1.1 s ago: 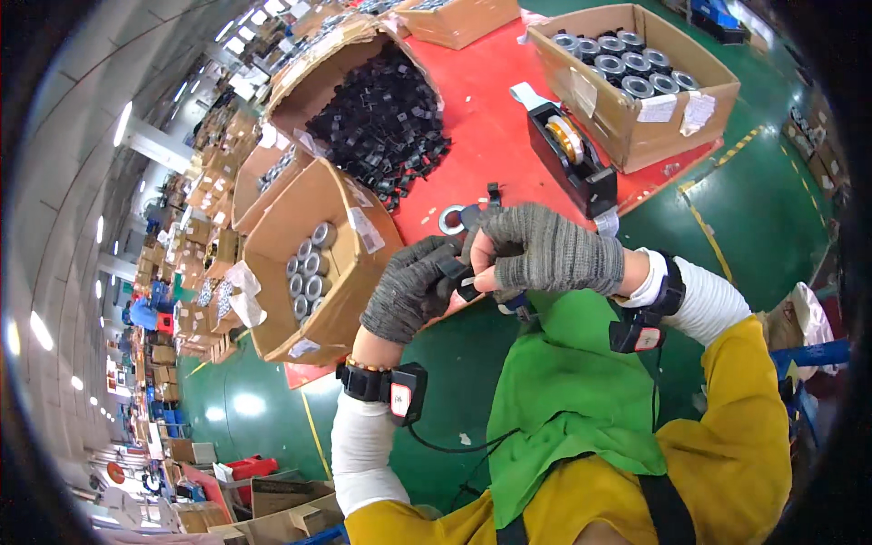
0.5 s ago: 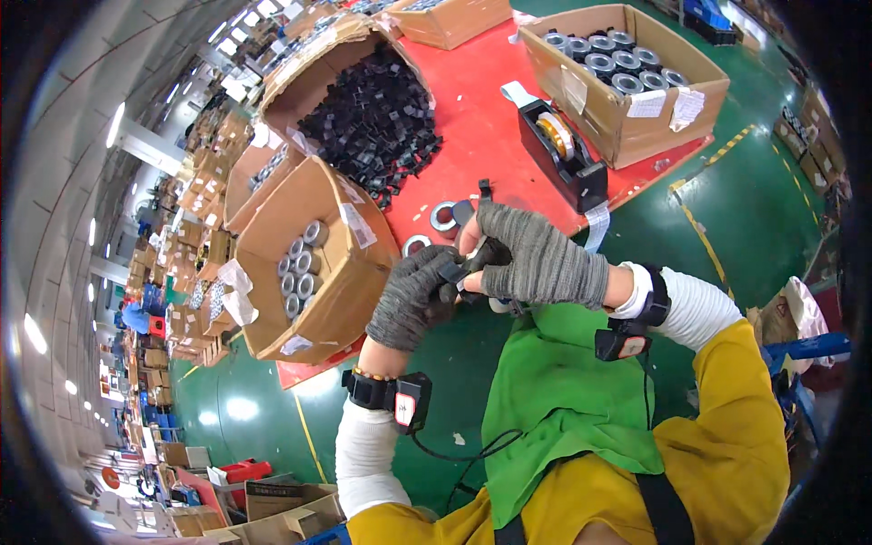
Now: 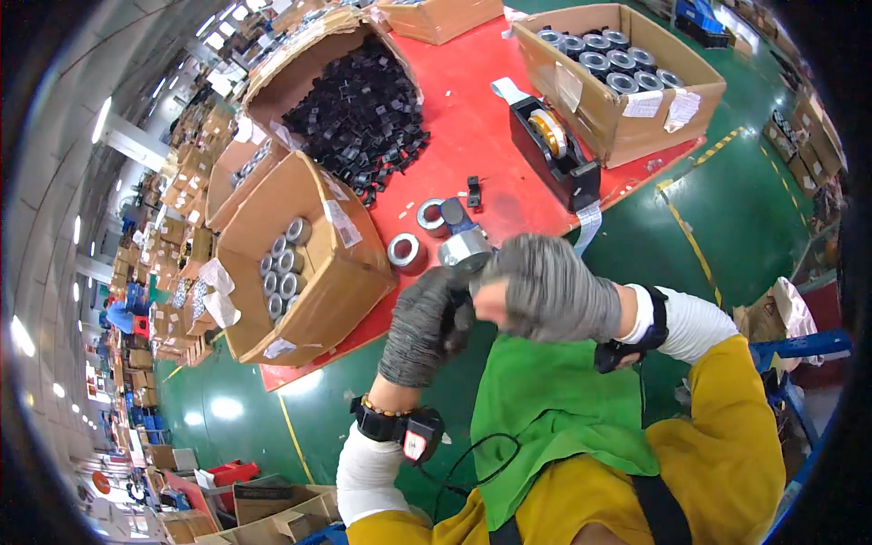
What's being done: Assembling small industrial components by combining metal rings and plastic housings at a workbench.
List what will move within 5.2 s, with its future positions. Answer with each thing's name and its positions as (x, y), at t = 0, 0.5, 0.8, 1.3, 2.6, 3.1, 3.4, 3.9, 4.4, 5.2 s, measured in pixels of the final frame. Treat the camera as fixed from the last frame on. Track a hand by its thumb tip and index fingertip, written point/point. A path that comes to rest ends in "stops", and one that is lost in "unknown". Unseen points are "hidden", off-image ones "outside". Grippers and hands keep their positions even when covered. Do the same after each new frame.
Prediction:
strip of clear tape: hidden hidden hidden hidden (624, 260) (493, 322) (487, 312) hidden hidden hidden
left hand: (466, 313)/(457, 288) (421, 247)/(431, 260) (412, 273)/(424, 277) (600, 216)/(603, 226) (623, 206)/(628, 199) (389, 223)/(447, 223) (404, 237)/(444, 233) (409, 255)/(432, 243) (502, 331)/(504, 334) (425, 254)/(436, 248)
right hand: (490, 320)/(486, 298) (470, 224)/(475, 218) (576, 157)/(579, 150) (573, 160)/(579, 147) (640, 320)/(646, 309) (539, 398)/(527, 376) (528, 387)/(520, 365) (530, 377)/(524, 358) (531, 342)/(533, 331) (505, 268)/(468, 259)

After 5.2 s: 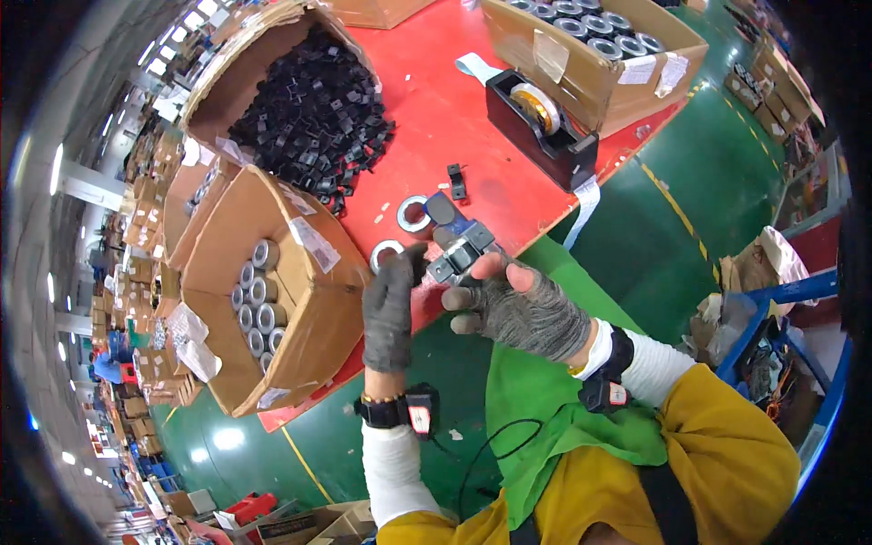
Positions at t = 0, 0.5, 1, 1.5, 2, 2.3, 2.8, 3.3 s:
black plastic housing: (440, 270) (440, 270) (440, 270) (440, 270) (456, 264) (461, 258) hidden hidden
silver metal ring: (387, 256) (387, 256) (407, 235) (428, 214) (467, 252) (457, 245) (442, 234) (447, 195)
left hand: (414, 264)/(423, 253) (410, 219)/(416, 214) (442, 238)/(447, 216) (406, 218)/(416, 189) (447, 248)/(450, 233) (477, 275)/(453, 244) (452, 247)/(428, 235) (471, 170)/(427, 101)
right hand: (521, 274)/(473, 268) (560, 259)/(548, 284) (533, 195)/(532, 222) (452, 244)/(453, 240) (489, 288)/(477, 277) (535, 283)/(527, 264) (529, 311)/(527, 274) (480, 209)/(453, 105)

